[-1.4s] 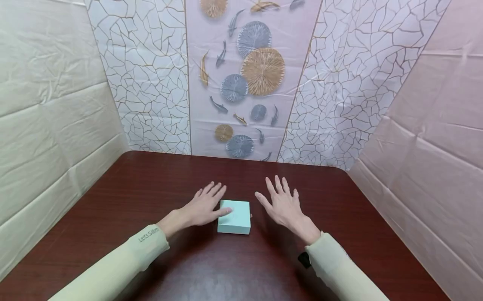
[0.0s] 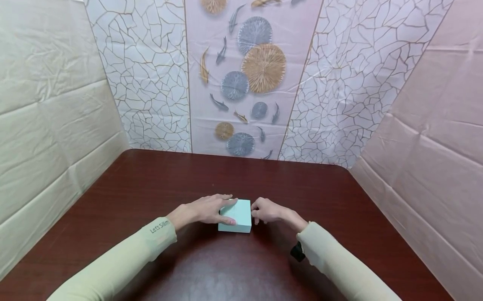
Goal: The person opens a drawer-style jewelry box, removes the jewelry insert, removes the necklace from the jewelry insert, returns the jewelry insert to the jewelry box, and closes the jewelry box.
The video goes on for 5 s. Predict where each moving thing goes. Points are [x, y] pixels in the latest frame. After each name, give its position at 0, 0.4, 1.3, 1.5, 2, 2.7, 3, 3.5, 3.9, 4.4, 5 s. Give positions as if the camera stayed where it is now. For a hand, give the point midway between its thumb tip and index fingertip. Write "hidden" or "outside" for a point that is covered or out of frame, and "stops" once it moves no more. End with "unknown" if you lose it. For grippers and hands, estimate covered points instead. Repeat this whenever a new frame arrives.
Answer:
mint drawer-style jewelry box: [236, 216] [236, 216] [238, 215] [239, 215] [242, 216] [246, 216] stops
right hand: [257, 214] [257, 216] [264, 216] [266, 216] [271, 216] [278, 216] [280, 215] [268, 212] [268, 215] [269, 207] [273, 203]

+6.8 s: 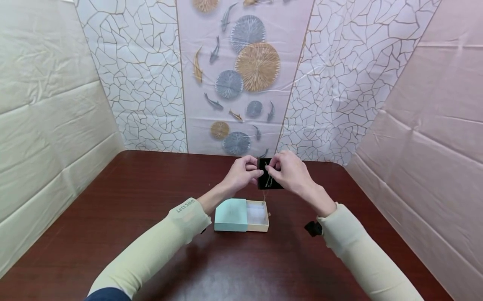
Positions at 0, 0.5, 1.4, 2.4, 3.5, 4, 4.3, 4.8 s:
black square jewelry insert: [270, 176] [269, 180] [272, 183] [274, 189] [271, 186] stops
silver pendant necklace: [269, 176] [268, 176] [280, 160] [293, 157] [308, 162] [305, 176] [305, 180] [303, 188]
left hand: [266, 169] [267, 172] [268, 178] [269, 184] [266, 182] stops
right hand: [274, 168] [275, 166] [291, 151] [304, 148] [319, 152] [322, 159] [321, 164] [318, 175]

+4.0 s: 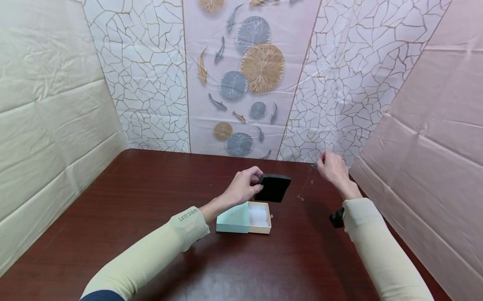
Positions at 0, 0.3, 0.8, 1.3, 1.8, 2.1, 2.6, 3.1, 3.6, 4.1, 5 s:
black square jewelry insert: [272, 188] [273, 189] [273, 190] [272, 189] [271, 188] [270, 184] [269, 180] [272, 201] [272, 206] [268, 211] [260, 212]
silver pendant necklace: [309, 179] [309, 183] [306, 191] [305, 195] stops
left hand: [268, 183] [268, 183] [268, 185] [267, 184] [266, 183] [266, 178] [263, 174] [248, 210] stops
right hand: [326, 162] [325, 167] [322, 178] [318, 186] [322, 187] [304, 179] [287, 182] [291, 198] [287, 202] [283, 206] [276, 210]

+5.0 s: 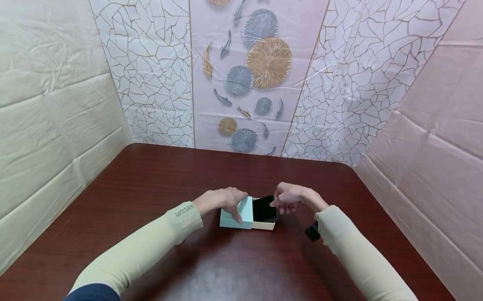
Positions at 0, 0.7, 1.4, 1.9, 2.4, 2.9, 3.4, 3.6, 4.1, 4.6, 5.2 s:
right hand: [280, 207] [273, 208] [271, 210] [271, 210] [262, 211] [273, 202] [281, 217] stops

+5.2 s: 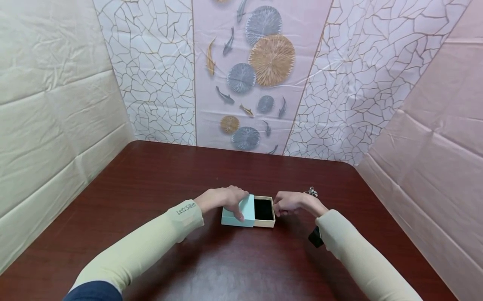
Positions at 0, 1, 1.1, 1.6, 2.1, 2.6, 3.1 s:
right hand: [283, 213] [279, 212] [279, 213] [277, 212] [275, 212] [273, 212] [270, 212]

